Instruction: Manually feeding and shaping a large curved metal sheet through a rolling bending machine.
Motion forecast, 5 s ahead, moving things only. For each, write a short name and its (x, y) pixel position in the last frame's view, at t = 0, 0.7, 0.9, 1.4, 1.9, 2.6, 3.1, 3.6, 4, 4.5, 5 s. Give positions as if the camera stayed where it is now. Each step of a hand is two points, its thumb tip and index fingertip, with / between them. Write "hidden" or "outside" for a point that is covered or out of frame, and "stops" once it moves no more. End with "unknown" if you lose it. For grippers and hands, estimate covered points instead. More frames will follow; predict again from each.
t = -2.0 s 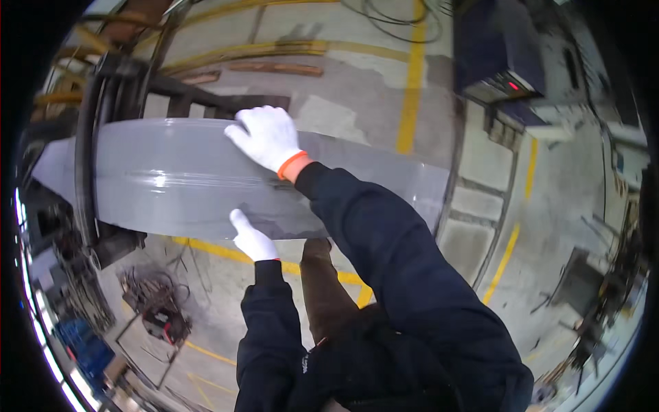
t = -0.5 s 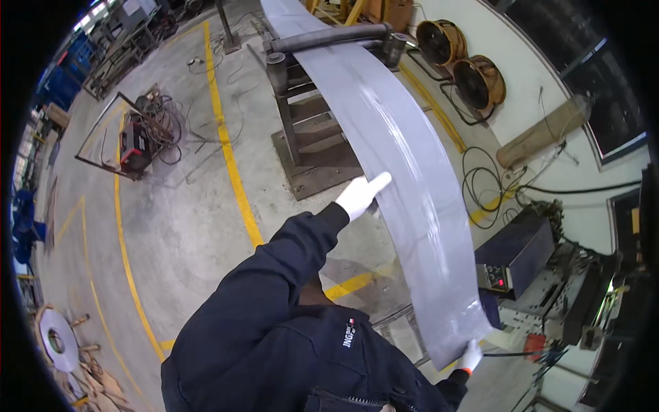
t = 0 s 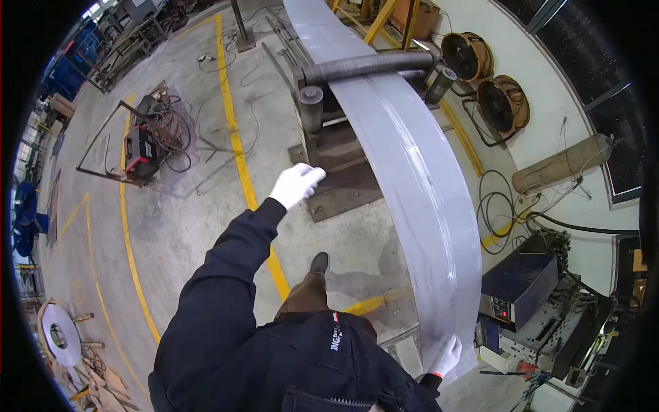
long gray metal sheet: (396, 129) (397, 123) (396, 119) (427, 105) (414, 103) (416, 96) (407, 110) (421, 120) (423, 118) (409, 109) (412, 103)
upright steel guide roller: (311, 107) (311, 107) (311, 107) (311, 107) (311, 107) (321, 105) (335, 102) (324, 100) (332, 93) (338, 96) (343, 95)
left hand: (321, 171)/(318, 177) (355, 103)/(357, 109) (365, 112)/(360, 110) (410, 105)/(405, 106) (314, 138)/(302, 133) (322, 131)/(314, 115) (336, 131)/(328, 115) (328, 128)/(315, 126) (340, 121)/(330, 121) (344, 122)/(328, 107) (348, 125)/(335, 124)
right hand: (454, 338)/(454, 337) (415, 245)/(403, 237) (421, 255)/(411, 246) (464, 234)/(455, 230) (451, 243)/(440, 238) (457, 234)/(443, 243) (450, 126)/(467, 127) (448, 125)/(463, 131) (450, 128)/(460, 136) (457, 135)/(472, 135) (464, 142)/(478, 144)

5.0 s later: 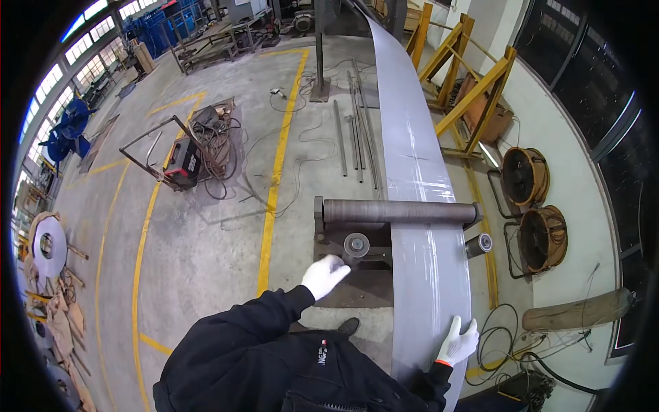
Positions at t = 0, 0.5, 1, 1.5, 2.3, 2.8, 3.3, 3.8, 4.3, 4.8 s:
long gray metal sheet: (430, 257) (426, 256) (435, 253) (445, 246) (437, 278) (429, 283) (430, 292) (430, 265) stops
left hand: (349, 273)/(341, 262) (385, 300)/(382, 302) (344, 307)/(339, 307) (257, 280)/(254, 286) (245, 281)/(242, 285) (259, 289)/(251, 289) (265, 290)/(259, 290) (250, 289)/(243, 288) (216, 282)/(213, 284) (199, 217)/(198, 222)
right hand: (460, 320)/(475, 322) (459, 323)/(473, 326) (461, 329)/(476, 330) (424, 320)/(441, 320) (391, 329)/(409, 325) (383, 337)/(400, 339) (380, 347)/(397, 351) (377, 345)/(395, 342) (287, 302)/(291, 296) (263, 210)/(269, 212)

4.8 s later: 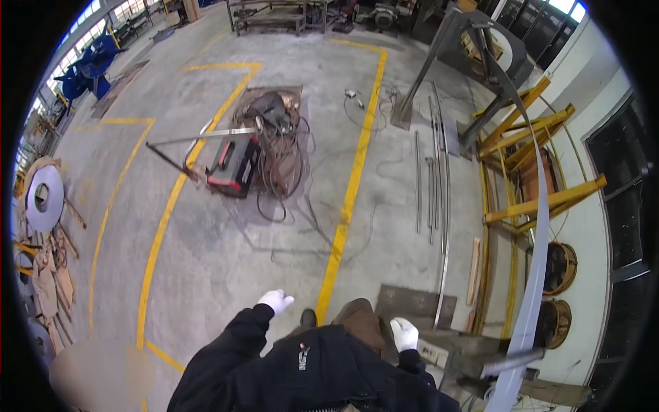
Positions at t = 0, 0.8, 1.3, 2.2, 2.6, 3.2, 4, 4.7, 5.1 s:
adjustable steel wrench: hidden hidden hidden hidden outside outside outside (213, 8) (194, 43)
left hand: (292, 299)/(283, 298) (307, 122)/(299, 129) (304, 49)/(299, 53) (287, 34)/(284, 37) (278, 14)/(276, 17) (291, 7)/(290, 7) (276, 13)/(278, 18) (217, 26)/(216, 29) (197, 65)/(202, 65)
right hand: (393, 323)/(395, 321) (379, 99)/(380, 100) (372, 86)/(374, 89) (325, 9)/(328, 12) outside (305, 7)/(306, 7) (268, 6)/(269, 7) (217, 28)/(213, 33) (163, 77)/(161, 82)

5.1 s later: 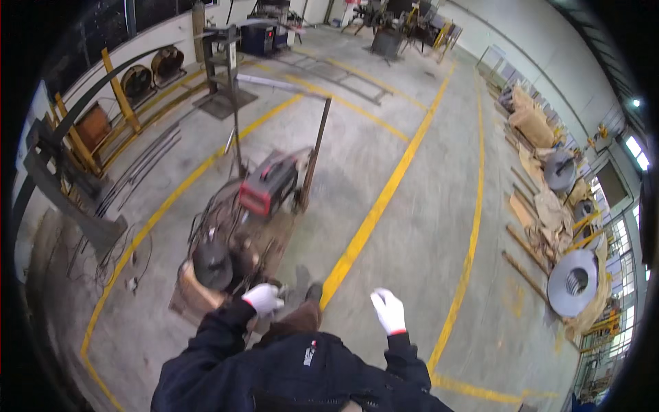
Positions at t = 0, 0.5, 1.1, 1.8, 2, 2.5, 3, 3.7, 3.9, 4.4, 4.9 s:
adjustable steel wrench: (274, 296) (386, 109) (350, 65) (308, 32) (300, 27) (269, 26) (253, 32) (245, 40) (245, 41) (252, 44) (253, 47)
left hand: (289, 306)/(280, 307) (384, 138)/(372, 148) (342, 87)/(341, 95) (300, 50)/(302, 54) (291, 45)/(292, 48) (264, 43)/(267, 44) (250, 44)/(253, 46) (241, 44)/(242, 47) (242, 46)/(243, 48) stops
right hand: (379, 300)/(382, 296) (422, 185)/(420, 188) (372, 78)/(370, 80) (320, 38)/(318, 39) (301, 32)/(298, 33) (263, 20)/(261, 20) (232, 26)/(227, 27) stops

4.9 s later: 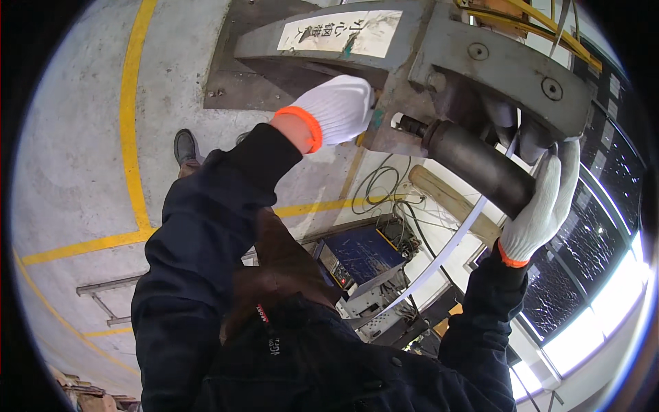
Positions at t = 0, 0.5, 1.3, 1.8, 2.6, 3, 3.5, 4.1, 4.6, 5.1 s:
adjustable steel wrench: (245, 138) (367, 115) (384, 165) (375, 153) (335, 148) (323, 145) hidden hidden hidden hidden
upright steel guide roller: (482, 169) (484, 169) (483, 168) (478, 153) (478, 151) (477, 152) (473, 147) (482, 149) (479, 156) (498, 173)
left hand: (348, 122)/(344, 118) (365, 132)/(365, 120) (372, 102)/(382, 110) (398, 128)/(383, 120) (353, 110)/(360, 90) (351, 123)/(353, 101) (350, 126)/(353, 96) (315, 72)/(330, 69) (329, 90)/(341, 81) (280, 82)/(287, 69)
right hand: (559, 161)/(573, 138) (557, 165)/(573, 141) (570, 162)/(578, 132) (431, 209)/(452, 181) (429, 161)/(445, 139) (425, 160)/(445, 141) (422, 146)/(446, 136) (430, 147)/(452, 126) (427, 147)/(448, 129) (439, 175)/(470, 154)

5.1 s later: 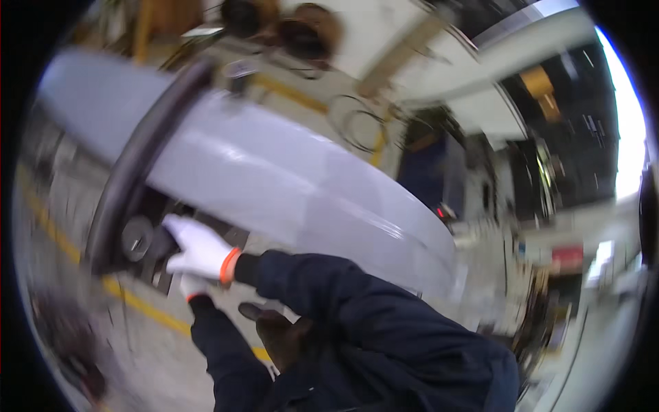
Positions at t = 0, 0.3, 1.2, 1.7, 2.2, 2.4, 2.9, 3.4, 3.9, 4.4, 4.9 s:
adjustable steel wrench: hidden (206, 305) (208, 311) (222, 328) (232, 347) (223, 327) (194, 268) hidden hidden hidden hidden
left hand: (197, 262)/(192, 254) (215, 306)/(209, 318) (216, 316)/(213, 320) (231, 333)/(229, 343) (239, 345)/(246, 357) (222, 321)/(234, 332) (191, 266)/(204, 268) (185, 254)/(188, 256) (186, 268)/(192, 271) (184, 259)/(183, 257) (187, 253)/(186, 247)
right hand: (173, 260)/(167, 219) (263, 290)/(263, 261) (318, 277)/(312, 272) (316, 174)/(320, 148) (228, 145)/(236, 113) (138, 238)/(124, 203) (111, 230)/(96, 206) (114, 235)/(97, 210) (114, 226)/(97, 206) (108, 236)/(93, 208) (108, 235)/(95, 205)

